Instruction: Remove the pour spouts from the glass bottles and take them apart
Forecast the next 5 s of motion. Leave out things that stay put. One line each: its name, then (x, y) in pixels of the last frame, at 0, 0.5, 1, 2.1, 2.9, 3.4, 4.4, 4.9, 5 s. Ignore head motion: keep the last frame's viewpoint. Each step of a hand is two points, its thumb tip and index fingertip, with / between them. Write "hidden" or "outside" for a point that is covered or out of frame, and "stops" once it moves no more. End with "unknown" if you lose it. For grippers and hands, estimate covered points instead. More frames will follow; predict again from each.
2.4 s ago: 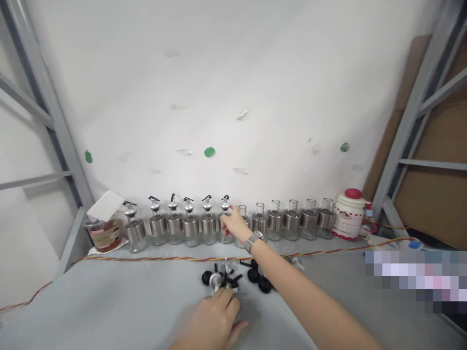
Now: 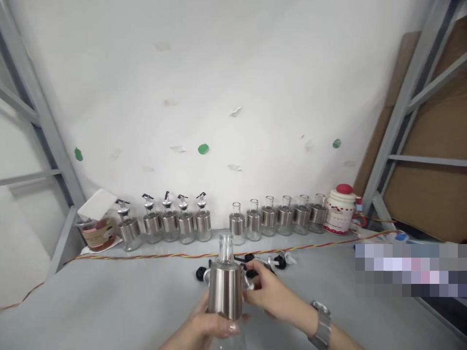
glass bottle with steel sleeve: (225, 294) (221, 286) (217, 239) (219, 224) stops
silver pour spout: (249, 279) (216, 264) (185, 249) (197, 261) (240, 284) (238, 285) (246, 283) (241, 289) (240, 292)
black spout lever: hidden hidden hidden hidden (228, 279) hidden hidden (233, 287) (231, 289)
left hand: (230, 325)/(241, 285) (229, 298)/(232, 277) (188, 248)/(187, 241) (200, 254)/(199, 254) (230, 294)/(229, 263) (227, 291)/(233, 286) (212, 269)/(213, 266) (239, 311)/(234, 272) (237, 305)/(233, 273)
right hand: (241, 293)/(241, 276) (253, 245)/(242, 245) (219, 210)/(217, 210) (219, 214)/(223, 206) (246, 266)/(251, 297) (240, 270)/(243, 293) (247, 268)/(250, 288) (245, 280)/(252, 315) (243, 284)/(252, 316)

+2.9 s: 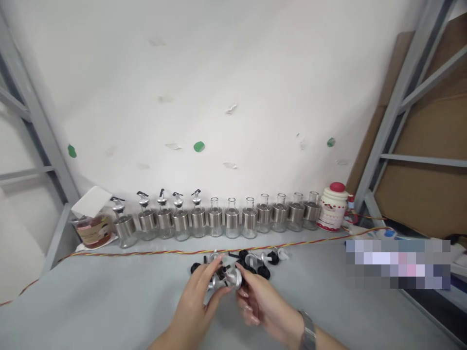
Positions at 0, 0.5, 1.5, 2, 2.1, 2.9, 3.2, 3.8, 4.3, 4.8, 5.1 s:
silver pour spout: (233, 278) (231, 279) (239, 278) (234, 283) (233, 286) (231, 294) (231, 298) (233, 296) (247, 268) (239, 279) (230, 289)
black spout lever: (221, 273) hidden hidden (226, 281) (224, 283) hidden hidden (225, 286) (224, 284) (201, 267) hidden
left hand: (223, 287)/(222, 258) (220, 285)/(226, 280) (206, 264)/(208, 261) (231, 303)/(227, 267) (229, 298)/(226, 267) (227, 287)/(227, 270) (225, 291)/(227, 273) (230, 287)/(225, 277) (220, 281)/(219, 293) (203, 251)/(202, 259) (233, 296)/(232, 285)
right hand: (239, 261)/(243, 291) (233, 265)/(236, 287) (240, 263)/(243, 282) (238, 275)/(243, 307) (236, 278)/(243, 308) (231, 278)/(235, 313) (229, 278)/(235, 317) (230, 272)/(235, 309) (243, 252)/(245, 266) (237, 260)/(235, 278) (234, 269)/(226, 290)

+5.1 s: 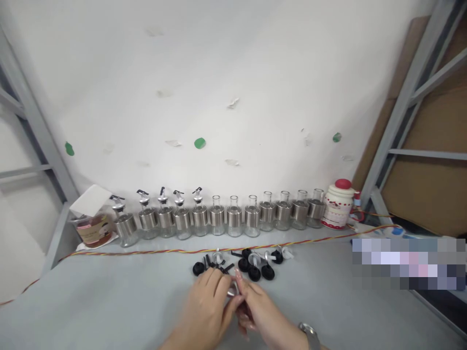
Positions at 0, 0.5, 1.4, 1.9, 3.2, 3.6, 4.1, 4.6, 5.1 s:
silver pour spout: (233, 290) (234, 289) (235, 284) (237, 290) (238, 292) (230, 290) (202, 263) (192, 258) (189, 257)
black spout stopper: hidden hidden hidden hidden (247, 297) (241, 291) (241, 274) (239, 281) (237, 282)
left hand: (236, 297)/(235, 286) (228, 290)/(228, 298) (226, 292)/(229, 305) (226, 294)/(232, 297) (229, 297)/(232, 308) (227, 271)/(222, 305) (201, 250)/(196, 279) (194, 254)/(188, 264) (187, 253)/(182, 254)
right hand: (238, 269)/(230, 290) (234, 271)/(231, 300) (238, 265)/(239, 289) (236, 270)/(242, 298) (237, 265)/(240, 291) (236, 283)/(246, 300) (236, 281)/(244, 278) (241, 279)/(240, 276) (219, 231)/(215, 223)

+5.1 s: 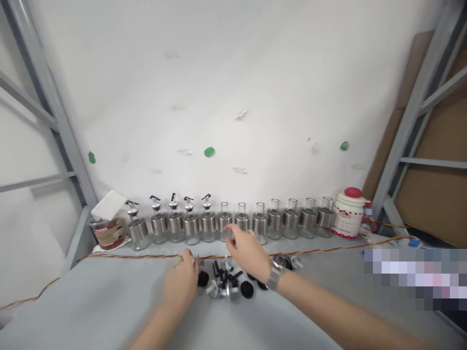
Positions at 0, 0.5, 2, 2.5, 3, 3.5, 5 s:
glass bottle with steel sleeve: (209, 225) hidden (255, 284) (259, 302) (260, 287) (226, 257) (209, 225)
silver pour spout with black lever: (207, 203) hidden (291, 260) (302, 260) (311, 247) (255, 233) (249, 283)
left hand: (197, 259)/(191, 259) (202, 258)/(198, 256) (241, 312)/(239, 272) (230, 291)/(252, 305) (247, 299)/(253, 302) (226, 278)/(216, 253) (221, 281)/(224, 263)

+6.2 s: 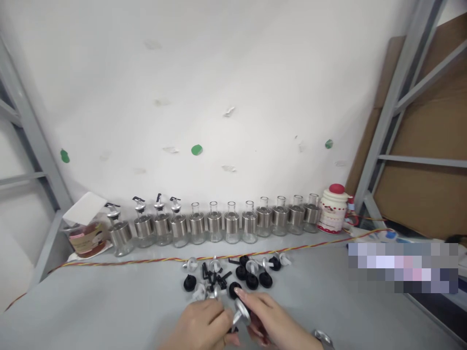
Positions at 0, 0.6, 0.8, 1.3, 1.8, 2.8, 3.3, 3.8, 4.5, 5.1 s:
silver pour spout with black lever: (240, 312) (240, 312) (240, 311) (237, 308) (237, 306) (241, 293) (234, 310) (237, 337) (238, 331) (235, 316)
left hand: (241, 336)/(232, 323) (244, 336)/(229, 316) (242, 335)/(228, 319) (233, 323)/(229, 315) (224, 305)/(223, 317) (230, 315)/(225, 273) (237, 323)/(232, 286) (232, 313)/(228, 318) (236, 306)/(231, 313) (241, 317)/(231, 309)
right hand: (238, 286)/(252, 317) (237, 284)/(257, 321) (238, 284)/(261, 327) (237, 284)/(246, 321) (239, 286)/(247, 314) (249, 277)/(261, 320) (237, 287)/(229, 324) outside/(232, 333) (236, 323)/(235, 328) (230, 294)/(236, 321)

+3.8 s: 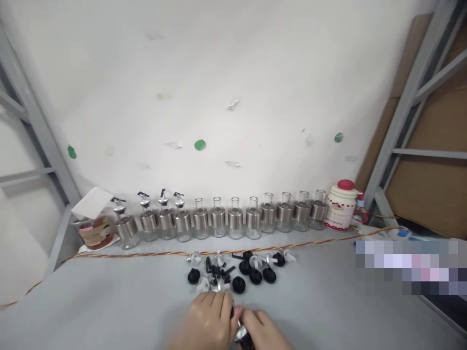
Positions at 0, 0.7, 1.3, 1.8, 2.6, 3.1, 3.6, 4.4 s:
silver pour spout with black lever: (240, 330) (242, 324) (239, 310) (246, 311) (239, 310) stops
left hand: (236, 306)/(232, 311) (239, 300)/(235, 306) (245, 311)/(235, 303) (234, 311)/(232, 306) (230, 313)/(230, 314) (231, 318)/(228, 320) (226, 322)/(234, 312) (228, 322)/(235, 309)
right hand: (247, 343)/(235, 325) (239, 317)/(238, 321) (234, 288)/(239, 314) (241, 288)/(239, 310) (237, 294)/(238, 317) (236, 293)/(239, 318) (240, 297)/(247, 314) (240, 296)/(247, 309)

